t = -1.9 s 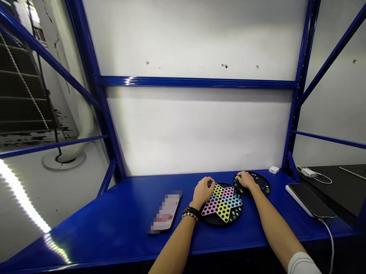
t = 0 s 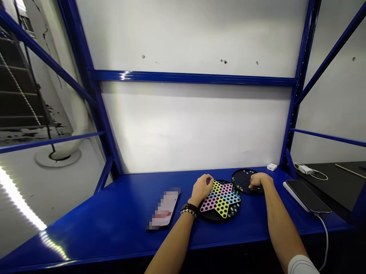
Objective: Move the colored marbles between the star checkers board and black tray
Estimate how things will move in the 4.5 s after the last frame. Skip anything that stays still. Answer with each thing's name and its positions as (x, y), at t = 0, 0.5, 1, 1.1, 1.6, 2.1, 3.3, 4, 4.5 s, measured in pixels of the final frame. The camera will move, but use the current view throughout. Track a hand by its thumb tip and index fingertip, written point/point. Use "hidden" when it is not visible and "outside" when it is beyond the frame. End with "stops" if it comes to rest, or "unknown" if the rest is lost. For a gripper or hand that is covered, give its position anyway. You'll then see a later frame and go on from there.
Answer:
right hand: (251, 189)/(254, 188) (232, 183)/(233, 186) (208, 211)/(209, 210) (208, 215)/(209, 213) (203, 217)/(205, 214) (198, 218)/(203, 214) (266, 185)/(266, 184) stops

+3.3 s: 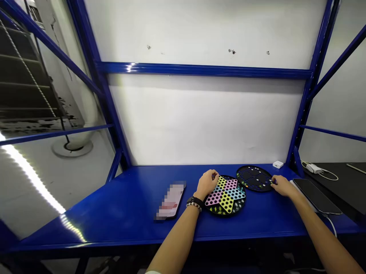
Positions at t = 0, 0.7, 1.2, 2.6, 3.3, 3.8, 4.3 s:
right hand: (271, 183)/(270, 181) (274, 181)/(271, 180) (273, 182)/(270, 181) (254, 186)/(252, 178) (258, 186)/(257, 186) unknown

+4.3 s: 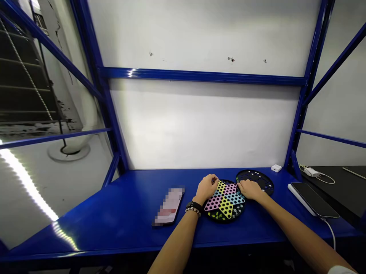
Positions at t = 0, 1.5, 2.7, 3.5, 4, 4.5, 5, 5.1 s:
left hand: (217, 180)/(218, 182) (215, 180)/(216, 184) (205, 167)/(206, 172) (192, 166)/(194, 170) (191, 167)/(193, 171) (192, 167)/(194, 171) (194, 167)/(196, 171) (195, 168)/(197, 171)
right hand: (238, 183)/(241, 187) (242, 172)/(243, 178) (221, 180)/(221, 181) (197, 198)/(198, 194) (192, 198)/(193, 196) (199, 201)/(192, 198) (199, 204)/(197, 197) (202, 205)/(198, 198)

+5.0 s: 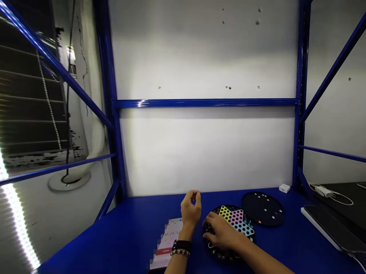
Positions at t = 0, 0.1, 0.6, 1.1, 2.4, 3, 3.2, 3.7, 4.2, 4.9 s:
round black tray lid with a printed game face: (263, 209) (263, 209) (263, 209) (263, 209) (263, 209) (263, 209) (263, 209) (260, 195) (227, 229) (232, 230)
left hand: (198, 192)/(200, 196) (199, 193)/(201, 196) (211, 227)/(213, 224) (214, 249)/(211, 226) (212, 248)/(210, 229) (211, 247)/(210, 234) (212, 247)/(210, 237) (211, 248)/(210, 235) (198, 245)/(204, 228) (221, 227)/(216, 213)
right hand: (205, 238)/(202, 229) (208, 239)/(204, 230) (254, 210)/(249, 208) (263, 221)/(260, 220) (232, 218)/(230, 222) (221, 217)/(221, 228) (257, 224)/(254, 215) (273, 203)/(271, 204) (237, 194)/(236, 199) (229, 215)/(229, 203)

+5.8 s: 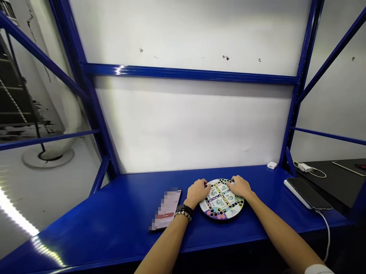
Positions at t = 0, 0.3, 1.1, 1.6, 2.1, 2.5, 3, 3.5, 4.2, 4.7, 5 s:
round black tray lid with a printed game face: (221, 199) (222, 199) (233, 168) (250, 170) (252, 178) stops
left hand: (209, 184)/(208, 185) (209, 183)/(207, 185) (205, 173)/(207, 178) (209, 179)/(210, 182) (211, 180)/(211, 184) (211, 180)/(211, 184) (211, 180)/(212, 185) (212, 181)/(213, 186) stops
right hand: (227, 182)/(230, 182) (229, 182)/(232, 184) (247, 159)/(241, 164) (242, 168)/(244, 171) (234, 183)/(236, 186) (233, 182)/(236, 186) (234, 183)/(236, 186) (234, 183)/(235, 184) (233, 183)/(235, 189) (234, 185)/(236, 195) (233, 185)/(236, 193)

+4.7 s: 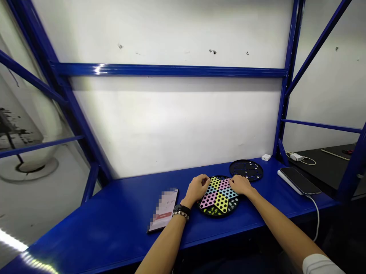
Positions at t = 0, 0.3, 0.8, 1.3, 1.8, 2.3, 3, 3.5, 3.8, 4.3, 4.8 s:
right hand: (230, 180)/(233, 188) (229, 179)/(233, 187) (230, 173)/(234, 184) (240, 172)/(243, 175) (229, 174)/(233, 183) (230, 184)/(233, 190) (231, 184)/(233, 191) (232, 183)/(236, 192) (232, 182)/(234, 189) (242, 171)/(242, 178) (241, 171)/(244, 179)

